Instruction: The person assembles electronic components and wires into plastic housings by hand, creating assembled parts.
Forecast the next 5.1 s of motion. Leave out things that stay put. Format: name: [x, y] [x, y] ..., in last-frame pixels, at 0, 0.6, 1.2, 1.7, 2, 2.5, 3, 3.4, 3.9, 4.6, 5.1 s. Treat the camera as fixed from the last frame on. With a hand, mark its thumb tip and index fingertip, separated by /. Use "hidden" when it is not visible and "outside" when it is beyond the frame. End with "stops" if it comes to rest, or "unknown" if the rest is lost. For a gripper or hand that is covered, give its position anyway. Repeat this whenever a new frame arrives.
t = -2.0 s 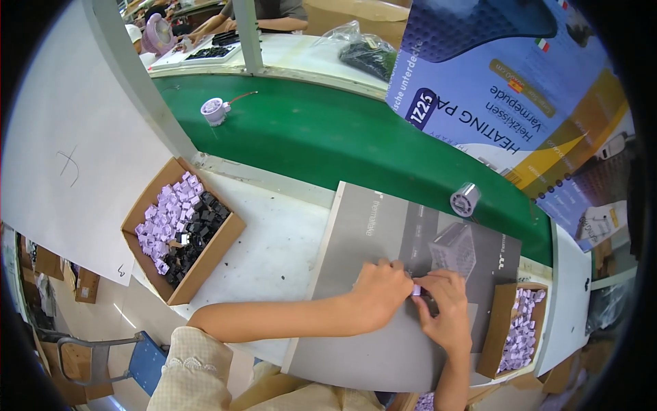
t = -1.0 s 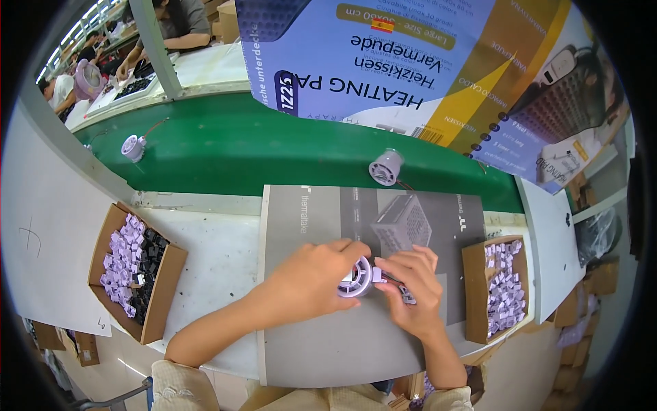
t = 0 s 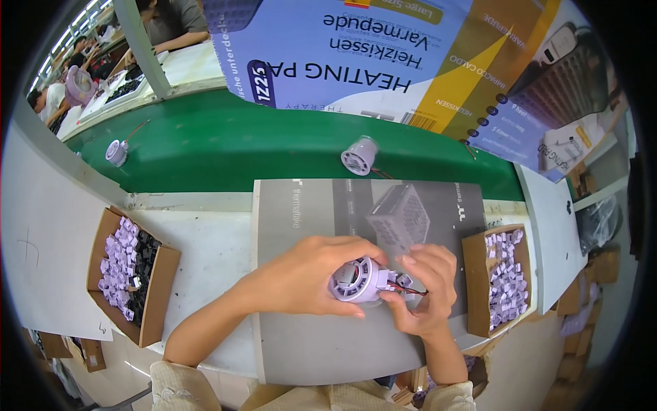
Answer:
round purple housing with wires: [355, 279] [355, 278] [318, 246] stops
round purple housing with wires: [359, 156] [359, 156] [359, 156] [359, 156] [359, 156] [359, 156] [359, 156] [359, 156] [359, 156] [359, 156] [246, 150]
small purple plastic clip: [385, 279] [381, 277] [389, 258] [392, 262] [390, 272] [382, 271] [381, 275] [377, 273] [401, 254] [424, 245] [425, 247]
left hand: [359, 315]/[381, 262] [366, 306]/[381, 264] [369, 267]/[366, 259] [374, 270]/[378, 266] [371, 274]/[374, 272] [371, 272]/[367, 272] [368, 280]/[367, 276] [364, 272]/[363, 272] [365, 259]/[366, 251] [321, 199]/[314, 154] [253, 164]/[238, 131]
right hand: [376, 291]/[402, 261] [374, 288]/[388, 261] [389, 264]/[389, 245] [387, 272]/[393, 247] [385, 280]/[391, 256] [378, 279]/[387, 256] [385, 280]/[381, 260] [380, 282]/[380, 266] [397, 262]/[401, 240] [422, 252]/[420, 235] [395, 292]/[401, 273]

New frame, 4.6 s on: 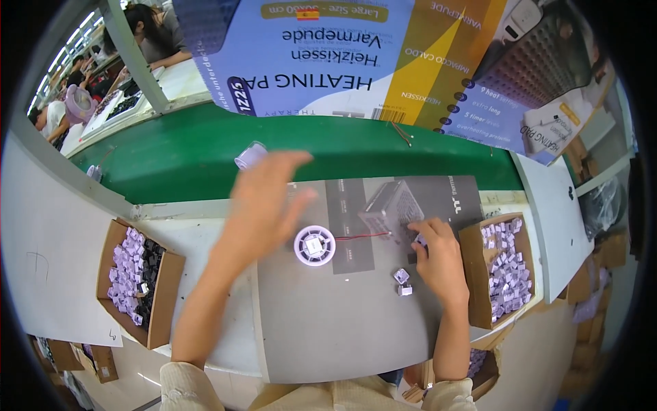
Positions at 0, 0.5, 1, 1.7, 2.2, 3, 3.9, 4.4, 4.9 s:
round purple housing with wires: [250, 156] [239, 159] [194, 258] [195, 265] stops
small purple plastic clip: [420, 239] [421, 241] [421, 241] [421, 241] [421, 241] [392, 248] hidden hidden hidden
small purple plastic clip: [401, 275] [399, 276] [415, 258] [404, 251] [436, 233] hidden [420, 241] [410, 237] [417, 243]
left hand: [311, 200]/[301, 157] [248, 171]/[231, 141] [218, 273]/[190, 252] [347, 244]/[349, 231] [376, 238]/[376, 238] [391, 267]/[398, 238] [331, 340]/[322, 337] [125, 277]/[109, 257] [354, 254]/[359, 231]
right hand: [419, 247]/[416, 229] [394, 288]/[398, 269] [417, 265]/[407, 242] [397, 260]/[407, 234] [435, 233]/[433, 221] [405, 256]/[394, 253] [412, 238]/[412, 226] [403, 240]/[407, 221] [409, 253]/[415, 222]

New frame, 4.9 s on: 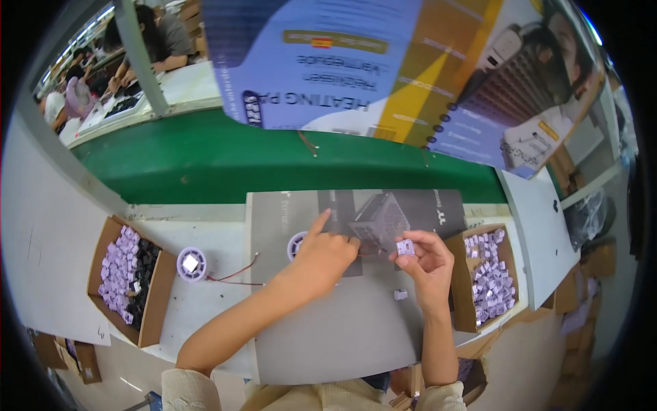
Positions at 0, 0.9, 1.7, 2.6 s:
small purple plastic clip: [404, 248] [393, 248] [383, 259] [367, 255]
left hand: [345, 260]/[350, 238] [368, 255]/[365, 253] [375, 259]/[369, 257] [361, 233]/[361, 229]
right hand: [397, 257]/[402, 229] [392, 258]/[396, 234] [382, 269]/[381, 249] [368, 265]/[369, 249]

